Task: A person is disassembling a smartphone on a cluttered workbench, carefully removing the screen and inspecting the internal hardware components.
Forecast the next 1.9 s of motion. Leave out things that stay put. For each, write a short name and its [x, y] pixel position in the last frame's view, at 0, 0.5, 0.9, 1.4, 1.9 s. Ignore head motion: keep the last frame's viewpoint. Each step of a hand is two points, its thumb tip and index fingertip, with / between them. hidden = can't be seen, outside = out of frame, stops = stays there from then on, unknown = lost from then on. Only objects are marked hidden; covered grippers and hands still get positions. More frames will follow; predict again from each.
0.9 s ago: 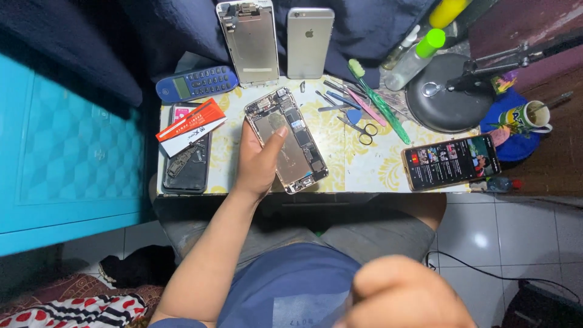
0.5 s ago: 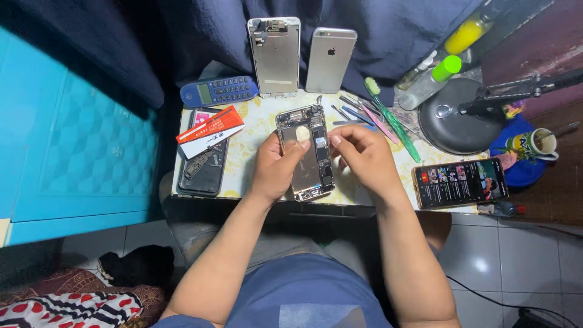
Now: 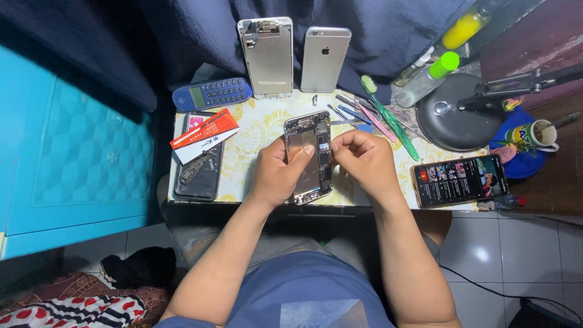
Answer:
opened smartphone body with exposed internals: [308, 158] [309, 156] [307, 156] [304, 157] [204, 209]
thin metal pin: [330, 149] [330, 148] [330, 146] [333, 144] [222, 134]
left hand: [306, 154]/[306, 156] [307, 149]/[308, 150] [309, 146]/[310, 145] [305, 145]/[303, 138] [199, 201]/[196, 185]
right hand: [333, 149]/[330, 147] [337, 144]/[334, 143] [334, 143]/[332, 140] [340, 138]/[340, 134] [236, 132]/[236, 136]

